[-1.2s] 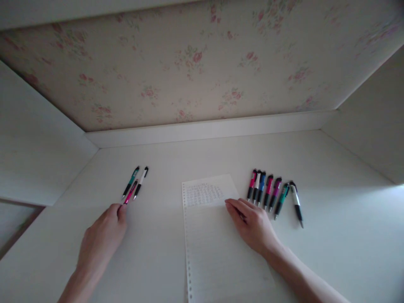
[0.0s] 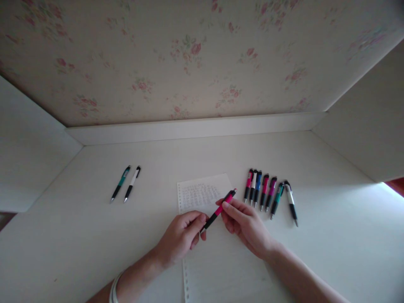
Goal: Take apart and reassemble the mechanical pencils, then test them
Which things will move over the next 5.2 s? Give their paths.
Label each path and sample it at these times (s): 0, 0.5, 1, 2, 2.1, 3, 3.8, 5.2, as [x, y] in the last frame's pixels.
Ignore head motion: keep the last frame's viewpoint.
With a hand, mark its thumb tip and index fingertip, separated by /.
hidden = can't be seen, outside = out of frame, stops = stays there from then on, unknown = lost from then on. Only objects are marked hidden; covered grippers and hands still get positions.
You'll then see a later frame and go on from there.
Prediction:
pink pencil with black clip: [218, 210] [218, 211] [218, 211] [223, 208] [223, 208] [217, 207] [212, 219] [205, 240]
left hand: [208, 214]/[205, 234] [208, 215]/[205, 234] [207, 215]/[205, 234] [209, 218]/[204, 231] [208, 217]/[201, 234] [200, 210]/[206, 206] [208, 223]/[209, 226] [215, 238]/[205, 259]
right hand: [222, 202]/[219, 211] [222, 202]/[220, 213] [222, 202]/[221, 213] [225, 200]/[221, 210] [225, 200]/[221, 211] [219, 221]/[211, 198] [229, 201]/[229, 214] [219, 221]/[229, 241]

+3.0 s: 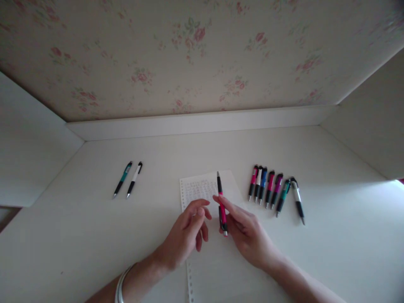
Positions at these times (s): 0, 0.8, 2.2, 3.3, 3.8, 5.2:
pink pencil with black clip: [222, 205] [217, 217] [210, 238] [210, 232] [205, 238] [206, 231]
left hand: [204, 207]/[210, 203] [213, 221]/[214, 223] [220, 235]/[209, 256] [216, 224]/[216, 246] [213, 220]/[214, 241] [213, 217]/[217, 234]
right hand: [224, 218]/[216, 195] [234, 198]/[234, 212] [224, 218]/[234, 239] [223, 215]/[223, 224] [228, 208]/[224, 207] [237, 202]/[231, 199]

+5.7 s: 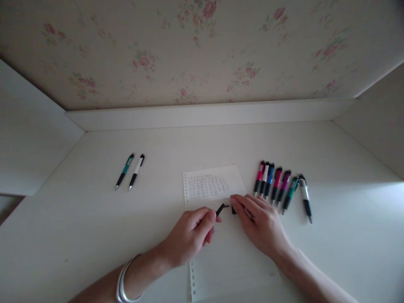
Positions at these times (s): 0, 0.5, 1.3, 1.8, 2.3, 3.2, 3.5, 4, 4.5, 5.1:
pink pencil with black clip: [209, 227] [216, 225] [221, 225] stops
slim black grip sleeve: [234, 210] [234, 201] stops
black front barrel section: hidden [232, 211] [233, 216] [234, 209] [237, 211] [237, 209] [237, 210] [237, 209] [238, 210] [247, 203]
left hand: [216, 211]/[219, 227] [225, 231]/[226, 228] [222, 228]/[220, 247] [221, 226]/[221, 241] [221, 226]/[219, 242] [221, 226]/[218, 242] [220, 226]/[218, 242] [221, 226]/[219, 241] [220, 227]/[219, 240] [222, 227]/[223, 237]
right hand: [233, 202]/[229, 201] [232, 204]/[229, 221] [238, 207]/[228, 212] [236, 208]/[227, 202] [234, 213]/[231, 203] [234, 210]/[232, 201] [234, 211]/[234, 208] [236, 208]/[235, 200] [234, 208]/[235, 205] [249, 200]/[246, 189]

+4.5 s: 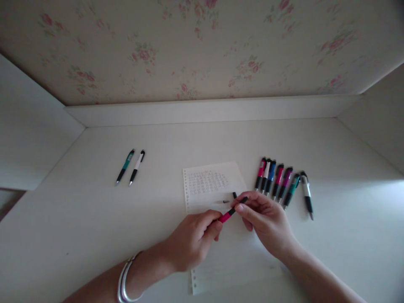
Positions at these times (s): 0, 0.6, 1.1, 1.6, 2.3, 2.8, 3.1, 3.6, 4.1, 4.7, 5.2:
pink pencil with black clip: [222, 219] [222, 219] [222, 219] [222, 217] [221, 217] [222, 218] [222, 218] [221, 224] [218, 224] [209, 223] [207, 224]
black front barrel section: [239, 205] [248, 199] [261, 189] [237, 198] [229, 199] stops
thin black refill tube: hidden [233, 210] [238, 204] [237, 203] [235, 202] [238, 203] [239, 202] [237, 205] [234, 209] [228, 216] [225, 215]
left hand: [221, 222]/[220, 235] [222, 223]/[223, 233] [220, 223]/[222, 232] [221, 222]/[223, 229] [222, 221]/[221, 231] [222, 223]/[223, 229] [223, 223]/[223, 228] [224, 229]/[225, 235] [223, 229]/[225, 229] [221, 224]/[223, 228] [217, 221]/[217, 232]
right hand: [235, 204]/[236, 201] [250, 195]/[247, 185] [265, 184]/[262, 179] [238, 195]/[237, 189] [243, 194]/[237, 202] [247, 196]/[242, 203] [248, 196]/[242, 203] [233, 211]/[232, 221] [227, 216]/[229, 230] [223, 221]/[222, 235] [235, 208]/[232, 221]

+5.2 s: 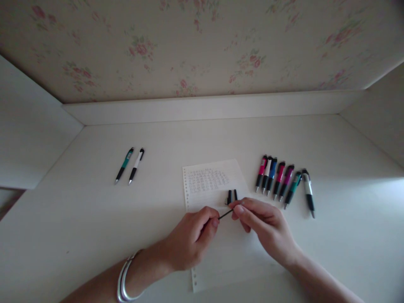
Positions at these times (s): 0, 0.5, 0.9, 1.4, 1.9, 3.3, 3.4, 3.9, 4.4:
pink pencil with black clip: [208, 223] [206, 220] [206, 219] [209, 224] [209, 222] [216, 211] [214, 208] [215, 201] [216, 201]
thin black refill tube: [226, 214] [225, 211] [224, 210] [245, 201] stops
left hand: [217, 220]/[217, 231] [217, 217]/[219, 227] [219, 217]/[219, 224] [222, 222]/[223, 230] [221, 219]/[221, 227] [208, 218]/[211, 208] [205, 216]/[207, 205] [214, 220]/[223, 210] [219, 225]/[221, 217]
right hand: [235, 207]/[232, 220] [238, 199]/[247, 212] [236, 203]/[241, 221] [254, 192]/[246, 204] [241, 193]/[251, 211] [234, 208]/[229, 207] [234, 206]/[229, 206] [229, 204]/[224, 205] [231, 203]/[227, 206]

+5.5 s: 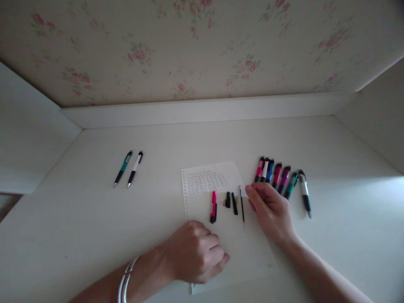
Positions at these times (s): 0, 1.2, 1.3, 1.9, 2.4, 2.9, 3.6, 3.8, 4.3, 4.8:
pink pencil with black clip: [213, 207] [213, 207] [213, 207] [213, 207] [213, 207] [213, 207] [214, 203] [212, 204] [215, 205] [222, 210]
small silver cone tip: [225, 205] [225, 205] [225, 205] [225, 205] [225, 205] [225, 205] [229, 200] [231, 199] [234, 196] [238, 203]
left hand: [228, 256]/[212, 261] [227, 255]/[213, 261] [227, 255]/[213, 260] [227, 255]/[212, 261] [228, 254]/[213, 259] [228, 253]/[213, 259] [215, 213]/[211, 207] [215, 214]/[210, 208] [205, 208]/[208, 207] [214, 216]/[219, 209]
right hand: [246, 188]/[247, 194] [240, 193]/[242, 199] [241, 192]/[243, 198] [257, 183]/[256, 200] [254, 185]/[260, 204] [253, 186]/[260, 205] [223, 205]/[221, 202] [221, 205]/[220, 205] [238, 198]/[235, 194] [241, 201]/[236, 204]

